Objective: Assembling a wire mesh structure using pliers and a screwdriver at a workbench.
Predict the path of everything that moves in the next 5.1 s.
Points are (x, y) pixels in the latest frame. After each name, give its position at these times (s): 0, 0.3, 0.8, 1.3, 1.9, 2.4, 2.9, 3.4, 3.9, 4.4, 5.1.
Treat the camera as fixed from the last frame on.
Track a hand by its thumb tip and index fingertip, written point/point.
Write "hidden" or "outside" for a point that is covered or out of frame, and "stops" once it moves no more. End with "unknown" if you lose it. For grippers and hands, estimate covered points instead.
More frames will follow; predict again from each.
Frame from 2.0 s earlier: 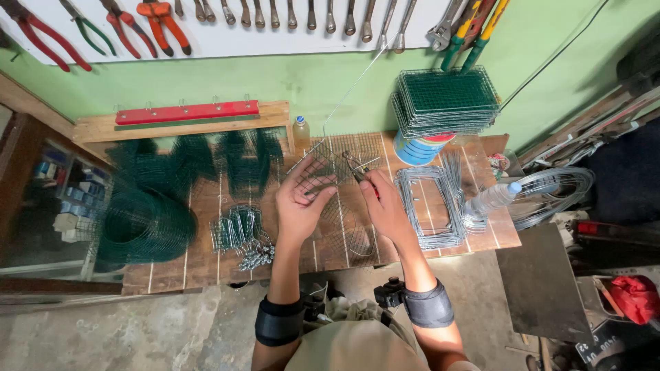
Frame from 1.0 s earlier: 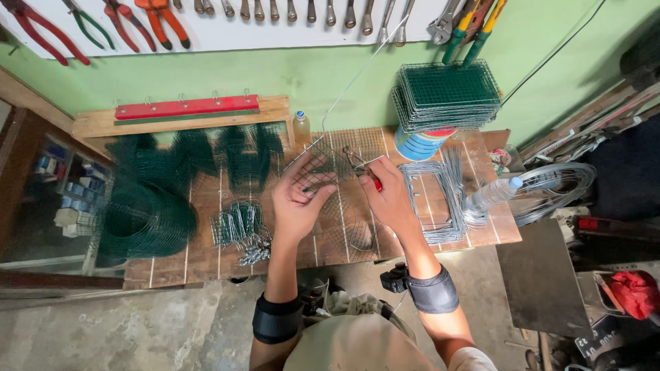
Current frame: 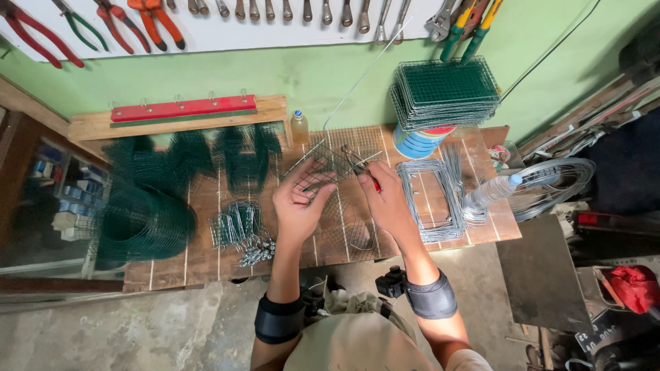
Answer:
red and black handled pliers: (373, 181) (376, 183) (379, 176) (379, 172) (357, 189) (357, 191) (359, 196) (360, 193) (361, 191) (362, 194) (387, 180)
left hand: (330, 187)/(312, 158) (332, 189)/(309, 155) (335, 194)/(320, 153) (331, 190)/(317, 152) (328, 181)/(314, 157) (331, 185)/(311, 157) (337, 191)/(311, 152) (341, 190)/(319, 150) stops
right hand: (362, 176)/(368, 177) (362, 179)/(369, 180) (364, 181)/(377, 175) (365, 178)/(372, 170) (358, 175)/(354, 191) (361, 172)/(354, 193) (369, 176)/(352, 195) (376, 175)/(350, 180) (376, 173)/(354, 183) (381, 178)/(351, 184) (373, 175)/(369, 168)

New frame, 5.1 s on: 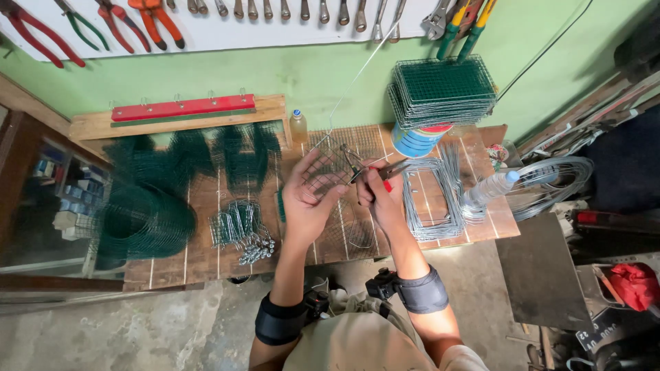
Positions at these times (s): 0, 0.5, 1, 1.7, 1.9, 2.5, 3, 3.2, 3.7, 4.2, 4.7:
wire mesh piece with bent wire frame: (329, 167) (323, 171) (313, 163) (302, 150) (297, 144) (305, 159) (307, 158) (306, 157) (302, 159) (287, 157) (281, 152)
red and black handled pliers: (385, 177) (388, 168) (370, 171) (355, 142) (349, 145) (362, 158) (360, 159) (359, 158) (353, 160) (342, 165) (332, 174)
left hand: (342, 189)/(316, 150) (319, 172)/(304, 144) (306, 169)/(303, 155) (302, 170)/(297, 166) (300, 167)/(295, 163) (316, 183)/(309, 173) (318, 183)/(308, 174) (318, 183)/(308, 174) (306, 182)/(300, 176) (292, 176)/(284, 174) (284, 172)/(278, 168)
right hand: (371, 172)/(367, 165) (369, 161)/(368, 166) (349, 167)/(351, 166) (332, 136)/(335, 139) (329, 139)/(333, 129) (346, 147)/(345, 152) (345, 146)/(343, 145) (344, 145)/(341, 146) (338, 146)/(336, 148) (328, 153)/(322, 151) (310, 169)/(313, 148)

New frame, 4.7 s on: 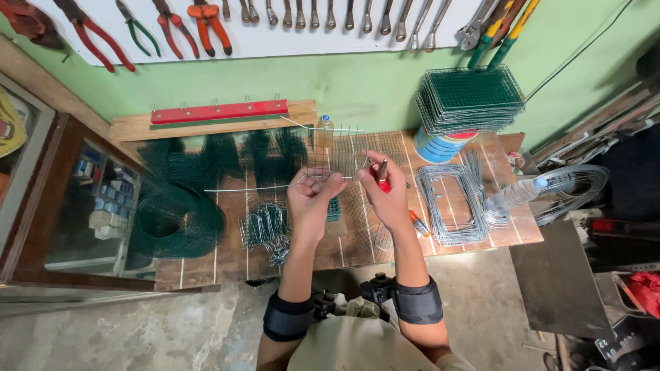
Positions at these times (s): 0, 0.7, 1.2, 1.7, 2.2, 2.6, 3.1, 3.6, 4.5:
wire mesh piece with bent wire frame: (333, 157) (332, 157) (329, 156) (326, 155) (320, 154) (316, 152) (316, 153) (317, 151) (324, 154)
red and black handled pliers: (382, 179) (378, 187) (377, 185) (377, 184) (369, 187) (363, 176) (368, 167) (371, 163) (365, 169)
left hand: (337, 176)/(330, 172) (335, 176)/(328, 174) (334, 175)/(326, 175) (330, 175)/(322, 174) (324, 174)/(316, 176) (322, 172)/(316, 172) (323, 173)/(316, 173) (321, 171)/(316, 170) (328, 167)/(320, 146)
right hand: (361, 174)/(364, 154) (356, 186)/(361, 154) (355, 180)/(362, 156) (354, 180)/(361, 160) (357, 189)/(345, 170) (356, 192)/(341, 168) (348, 175)/(342, 172) (355, 170)/(344, 162) (360, 165)/(353, 150)

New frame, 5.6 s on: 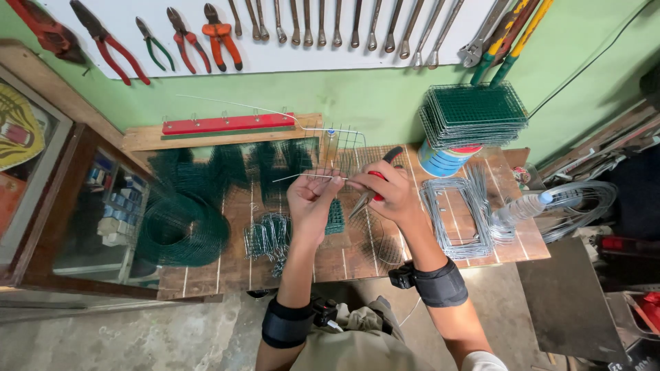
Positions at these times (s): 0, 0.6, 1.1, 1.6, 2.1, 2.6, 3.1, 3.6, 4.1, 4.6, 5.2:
wire mesh piece with bent wire frame: (334, 155) (341, 156) (342, 160) (338, 161) (335, 168) (336, 168) (336, 171) (337, 172) (348, 175) (337, 172) (327, 170)
red and black handled pliers: (374, 185) (379, 190) (387, 190) (379, 193) (355, 204) (357, 205) (358, 205) (374, 193) (392, 180) (374, 200) (350, 209)
left hand: (338, 181)/(332, 172) (343, 182)/(336, 172) (351, 187)/(343, 176) (348, 180)/(336, 170) (346, 181)/(330, 170) (348, 182)/(336, 174) (350, 187)/(339, 179) (348, 188)/(337, 182) (355, 196)/(347, 185) (350, 192)/(337, 182) (338, 187)/(325, 180)
right hand: (359, 187)/(355, 178) (355, 182)/(361, 181) (364, 185)/(366, 186) (362, 185)/(366, 174) (364, 190)/(349, 201) (364, 190)/(352, 204) (365, 191)/(358, 213) (363, 192)/(362, 205) (370, 195)/(381, 182) (365, 192)/(374, 197) (357, 191)/(344, 210)

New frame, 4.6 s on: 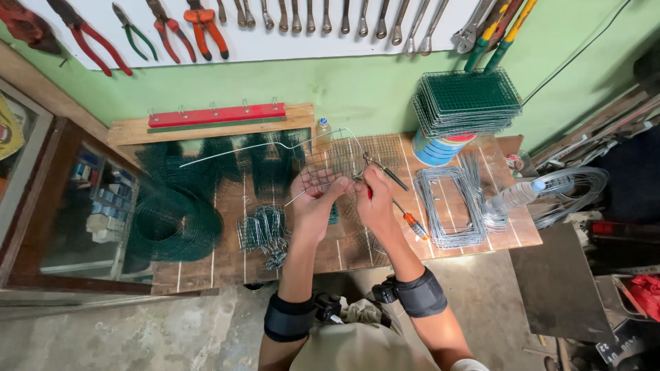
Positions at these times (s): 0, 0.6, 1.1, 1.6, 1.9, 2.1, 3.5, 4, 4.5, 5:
wire mesh piece with bent wire frame: (329, 161) (318, 159) (321, 159) (323, 161) (323, 162) (324, 161) (333, 172) (332, 147) (325, 151) (320, 153)
red and black handled pliers: (367, 189) (343, 199) (343, 199) (343, 200) (343, 201) (342, 199) (393, 164) (372, 179) (367, 182) (363, 183)
left hand: (342, 181)/(329, 171) (330, 176)/(317, 169) (334, 176)/(320, 177) (334, 178)/(322, 173) (334, 178)/(321, 178) (334, 176)/(321, 175) (328, 171)/(330, 166) (350, 173)/(340, 154) (345, 172)/(342, 163) (338, 173)/(333, 166)
right hand: (357, 181)/(367, 186) (350, 180)/(336, 199) (351, 180)/(339, 203) (351, 180)/(342, 206) (352, 181)/(343, 206) (351, 180)/(343, 206) (381, 155)/(375, 166) (368, 162)/(362, 171) (362, 168)/(353, 160) (356, 170)/(352, 172)

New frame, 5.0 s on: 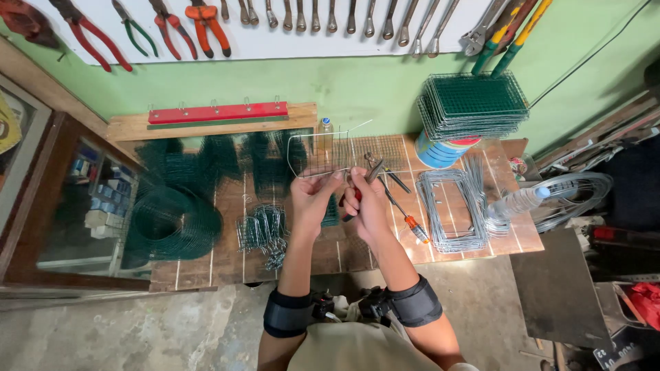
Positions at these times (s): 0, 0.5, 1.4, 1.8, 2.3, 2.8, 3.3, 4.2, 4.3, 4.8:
wire mesh piece with bent wire frame: (321, 155) (307, 156) (307, 156) (308, 156) (314, 164) (300, 162) (300, 162) (304, 166) stops
red and black handled pliers: (363, 185) (354, 189) (358, 187) (361, 185) (366, 180) (358, 190) (344, 193) (341, 201) stops
left hand: (338, 175)/(333, 168) (324, 170)/(320, 168) (328, 170)/(319, 161) (333, 172)/(325, 163) (336, 176)/(329, 168) (325, 170)/(318, 167) (327, 174)/(315, 162) (331, 175)/(318, 162) stops
right hand: (356, 172)/(353, 174) (345, 178)/(336, 173) (337, 177)/(339, 169) (341, 176)/(342, 170) (348, 172)/(349, 178) (351, 177)/(347, 189) (347, 182)/(338, 190) (347, 181)/(335, 201) (349, 180)/(339, 204) (350, 180)/(341, 201)

